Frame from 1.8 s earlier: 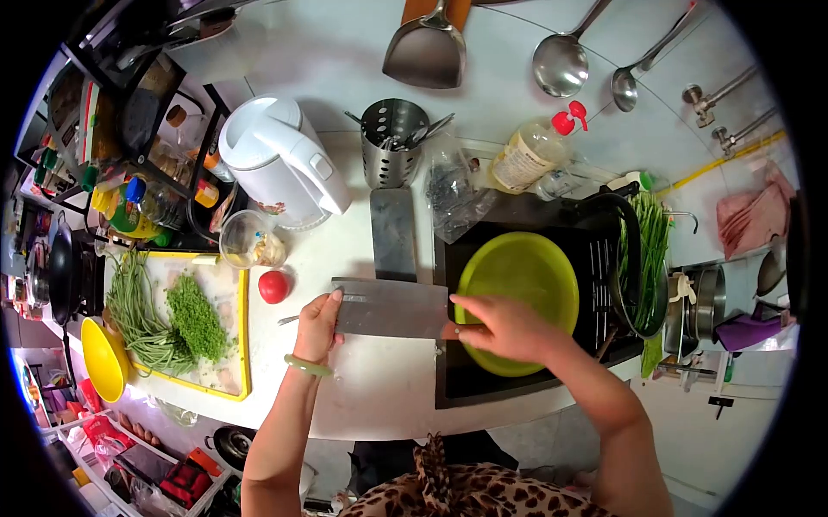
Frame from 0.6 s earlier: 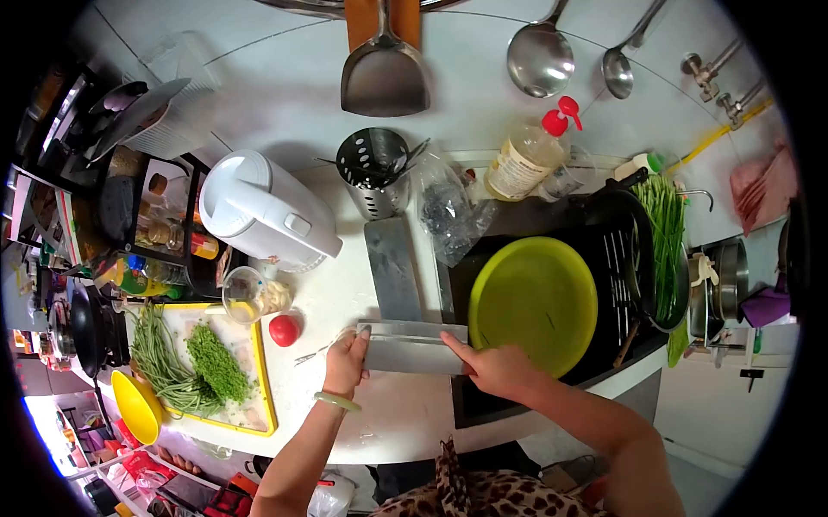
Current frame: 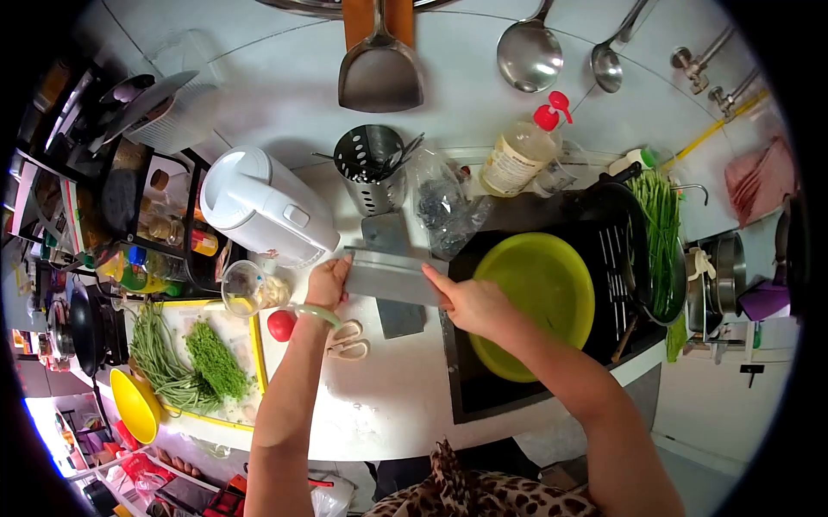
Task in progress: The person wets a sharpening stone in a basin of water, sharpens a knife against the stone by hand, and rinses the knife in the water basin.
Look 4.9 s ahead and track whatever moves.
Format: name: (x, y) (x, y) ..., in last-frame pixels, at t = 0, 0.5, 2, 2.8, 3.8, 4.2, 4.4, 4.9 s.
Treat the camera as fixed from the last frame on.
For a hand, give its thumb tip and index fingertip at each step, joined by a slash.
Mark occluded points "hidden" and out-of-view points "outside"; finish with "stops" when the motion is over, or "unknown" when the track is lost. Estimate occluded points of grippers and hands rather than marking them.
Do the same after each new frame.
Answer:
steel cleaver with wooden handle: (399, 279) (412, 319) (380, 276) (375, 282) (403, 335) (408, 341) (386, 286) (389, 354)
left hand: (342, 242)/(346, 264) (349, 275)/(354, 292) (319, 251)/(329, 276) (314, 263)/(324, 288) (337, 305)/(345, 327) (340, 302)/(345, 322) (324, 261)/(331, 283) (315, 315)/(329, 331)
right hand: (441, 295)/(425, 260) (448, 319)/(430, 282) (426, 277)/(398, 245) (425, 278)/(390, 250) (454, 321)/(415, 295) (450, 321)/(417, 292) (433, 284)/(402, 252) (512, 304)/(510, 295)

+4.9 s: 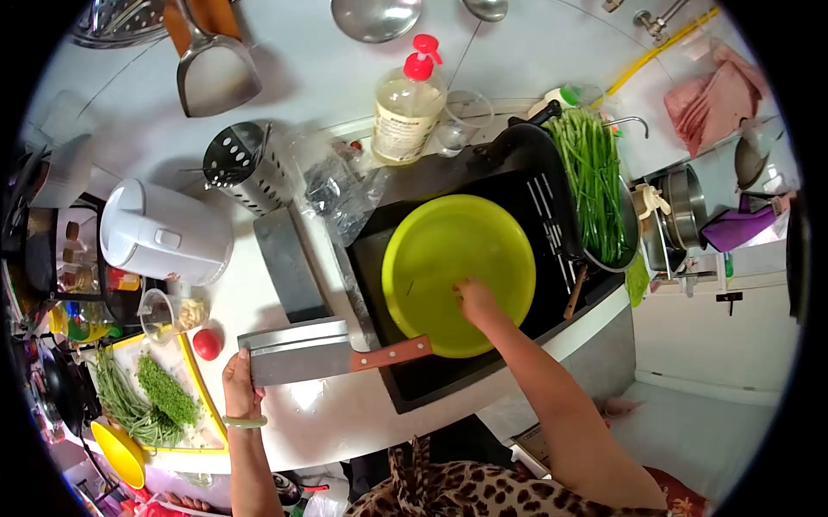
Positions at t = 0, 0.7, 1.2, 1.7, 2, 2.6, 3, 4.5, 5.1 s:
steel cleaver with wooden handle: (310, 352) (306, 376) (322, 330) (332, 316) (336, 334) (299, 292) (303, 294) (342, 345) (288, 271)
left hand: (229, 325)/(246, 339) (224, 357)/(242, 371) (244, 308)/(260, 324) (264, 282)/(272, 305) (262, 292)/(270, 312) (235, 268)/(246, 293) (242, 266)/(250, 277) (274, 304)/(275, 305) (234, 249)/(241, 268)
right hand: (447, 274)/(444, 265) (286, 265)/(284, 265) (342, 286)/(321, 259) (370, 315)/(339, 281) (371, 321)/(336, 289) (340, 281)/(304, 255) (343, 292)/(312, 259) (377, 335)/(341, 297) (331, 271)/(296, 237)

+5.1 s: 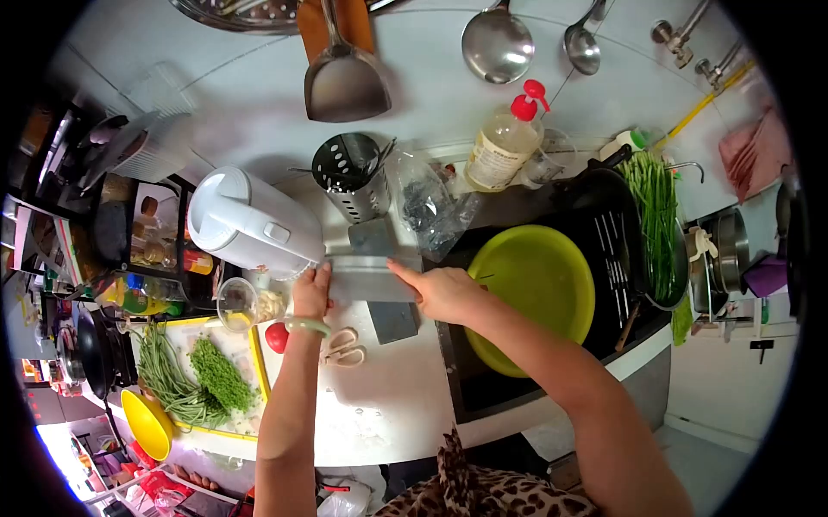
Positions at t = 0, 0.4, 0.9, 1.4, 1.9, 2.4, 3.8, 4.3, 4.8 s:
steel cleaver with wooden handle: (375, 279) (371, 279) (377, 310) (400, 352) (381, 329) (358, 282) (415, 345) (417, 342) (396, 294)
left hand: (322, 251)/(324, 270) (315, 257)/(319, 275) (318, 285)/(326, 301) (334, 324)/(342, 335) (320, 308)/(331, 323) (306, 276)/(314, 294) (355, 304)/(356, 309) (360, 307)/(359, 318) (343, 269)/(343, 280)
right hand: (418, 285)/(388, 249) (413, 285)/(379, 251) (420, 298)/(381, 270) (439, 327)/(394, 302) (430, 309)/(383, 289) (407, 274)/(364, 254) (456, 331)/(420, 297) (454, 333)/(418, 300) (440, 303)/(409, 266)

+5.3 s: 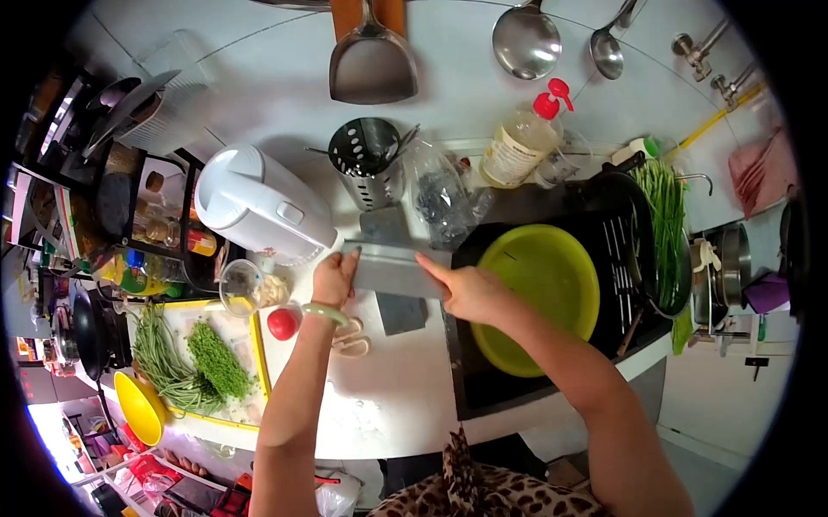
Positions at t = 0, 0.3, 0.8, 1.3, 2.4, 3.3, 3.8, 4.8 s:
steel cleaver with wooden handle: (399, 271) (406, 293) (389, 278) (400, 325) (379, 283) (395, 339) (394, 331) (395, 279)
left hand: (347, 240)/(349, 251) (353, 262)/(352, 271) (336, 244)/(338, 259) (341, 284)/(345, 295) (322, 257)/(326, 276) (334, 310)/(339, 322) (335, 307)/(343, 319) (342, 253)/(345, 268)
right hand: (443, 283)/(414, 243) (449, 306)/(420, 267) (433, 287)/(404, 248) (442, 318)/(409, 281) (425, 277)/(386, 246) (443, 315)/(393, 287) (445, 312)/(395, 287) (445, 279)/(407, 243)

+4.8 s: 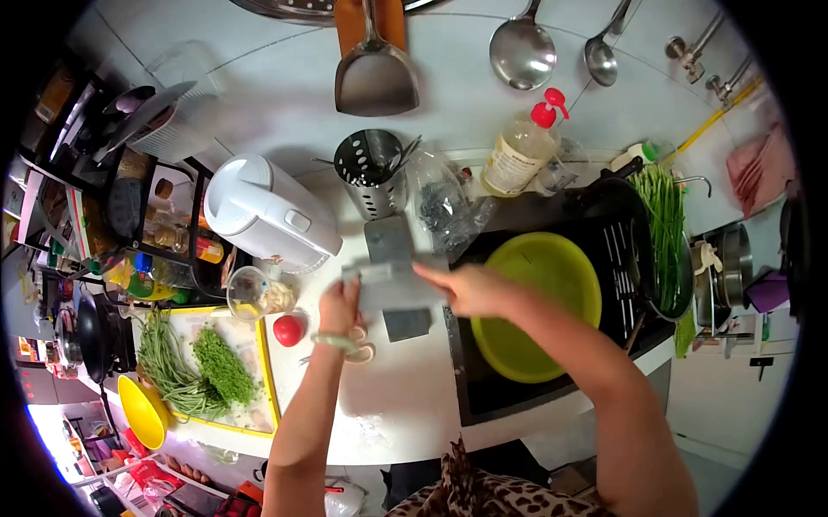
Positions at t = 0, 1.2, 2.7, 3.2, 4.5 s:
steel cleaver with wooden handle: (399, 286) (401, 288) (401, 358) (395, 378) (420, 338)
left hand: (347, 260)/(350, 276) (353, 266)/(353, 276) (331, 315)/(340, 326) (321, 340)/(331, 351) (362, 291)/(364, 296)
right hand: (448, 285)/(410, 251) (449, 295)/(416, 254) (512, 304)/(510, 307) (383, 282)/(393, 295) (460, 328)/(437, 297)

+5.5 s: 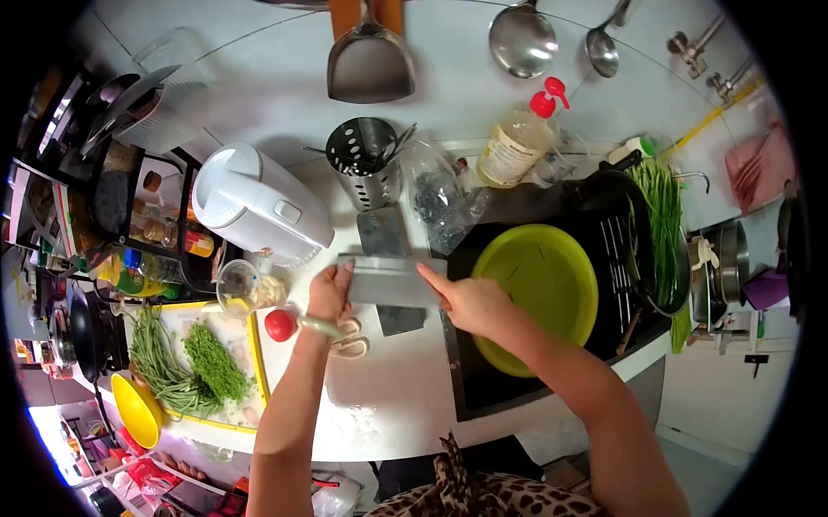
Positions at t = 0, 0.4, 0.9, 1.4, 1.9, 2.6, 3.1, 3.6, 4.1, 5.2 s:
steel cleaver with wooden handle: (396, 282) (396, 278) (395, 276) (401, 296) (400, 287) (409, 297) (399, 285) (399, 320) (402, 340) (392, 331)
left hand: (342, 251)/(350, 266) (345, 249)/(347, 262) (336, 245)/(339, 266) (347, 268)/(352, 280) (348, 254)/(354, 266) (358, 263)/(360, 274) (347, 250)/(351, 264) (340, 282)/(342, 297) (341, 300)/(346, 314) (331, 298)/(335, 310)
right hand: (440, 293)/(417, 256) (441, 289)/(418, 253) (447, 269)/(415, 239) (449, 298)/(422, 264) (446, 293)/(423, 258) (455, 305)/(433, 268) (444, 291)/(422, 253) (438, 308)/(412, 274) (444, 320)/(412, 291) (439, 306)/(399, 279)

